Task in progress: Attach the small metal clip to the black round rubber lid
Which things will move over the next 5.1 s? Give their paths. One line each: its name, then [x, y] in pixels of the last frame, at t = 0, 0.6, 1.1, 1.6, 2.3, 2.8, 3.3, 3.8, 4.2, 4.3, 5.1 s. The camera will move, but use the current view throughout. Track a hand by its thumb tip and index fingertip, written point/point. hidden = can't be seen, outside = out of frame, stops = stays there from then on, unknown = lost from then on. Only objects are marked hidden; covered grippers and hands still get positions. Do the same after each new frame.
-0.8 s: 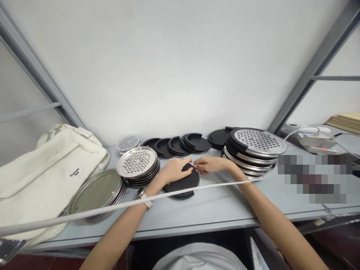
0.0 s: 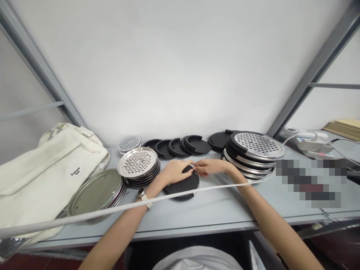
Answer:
left hand: [192, 171]/[193, 166] [191, 170]/[193, 166] [190, 170]/[192, 166] [190, 169]/[192, 166] [190, 168]/[196, 161] [190, 169]/[196, 161] [191, 169]/[195, 152] [191, 168]/[195, 153] [191, 168]/[195, 156] stops

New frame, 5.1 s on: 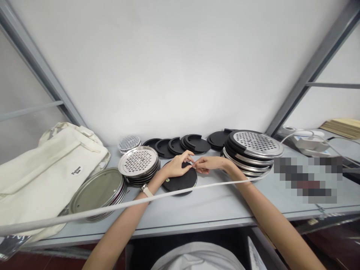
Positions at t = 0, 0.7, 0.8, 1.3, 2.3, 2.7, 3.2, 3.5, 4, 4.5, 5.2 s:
left hand: [191, 167]/[195, 157] [191, 166]/[195, 157] [191, 167]/[195, 157] [191, 167]/[195, 157] [190, 167]/[195, 158] [191, 167]/[194, 158] [189, 165]/[195, 159] [189, 161]/[193, 159] [187, 160]/[192, 162] [187, 160]/[193, 162] [187, 166]/[184, 165]
right hand: [192, 168]/[201, 172] [193, 167]/[201, 172] [194, 167]/[201, 172] [194, 167]/[198, 171] [195, 170]/[202, 173] [198, 172]/[203, 172] [199, 171]/[203, 172] [196, 168]/[199, 170] [195, 166]/[196, 166] [191, 165]/[196, 167] [191, 163]/[198, 168]

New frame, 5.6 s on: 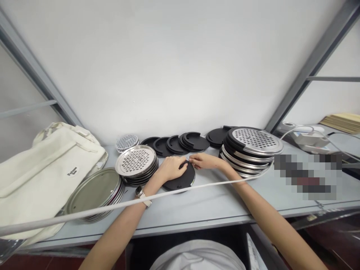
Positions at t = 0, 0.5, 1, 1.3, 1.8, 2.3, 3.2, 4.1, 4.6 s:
right hand: [190, 161]/[196, 167] [191, 158]/[191, 160] [187, 158]/[191, 164] [188, 159]/[191, 165] [188, 159]/[191, 165] [187, 158]/[189, 164] [187, 159]/[191, 166] [191, 163]/[194, 167] [192, 163]/[195, 167]

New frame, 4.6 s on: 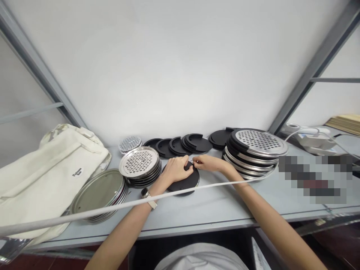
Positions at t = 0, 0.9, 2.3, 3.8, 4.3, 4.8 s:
left hand: [190, 167]/[187, 166] [192, 167]/[193, 163] stops

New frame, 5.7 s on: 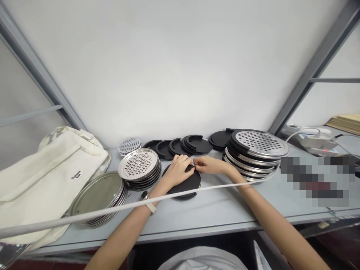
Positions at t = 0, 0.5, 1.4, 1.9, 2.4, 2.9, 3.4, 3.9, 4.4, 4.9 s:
left hand: [193, 168]/[192, 168] [193, 168]/[194, 166] [191, 167]/[192, 165] [191, 169]/[189, 170] [192, 170]/[191, 171] [191, 169]/[191, 165] [191, 170]/[194, 160] stops

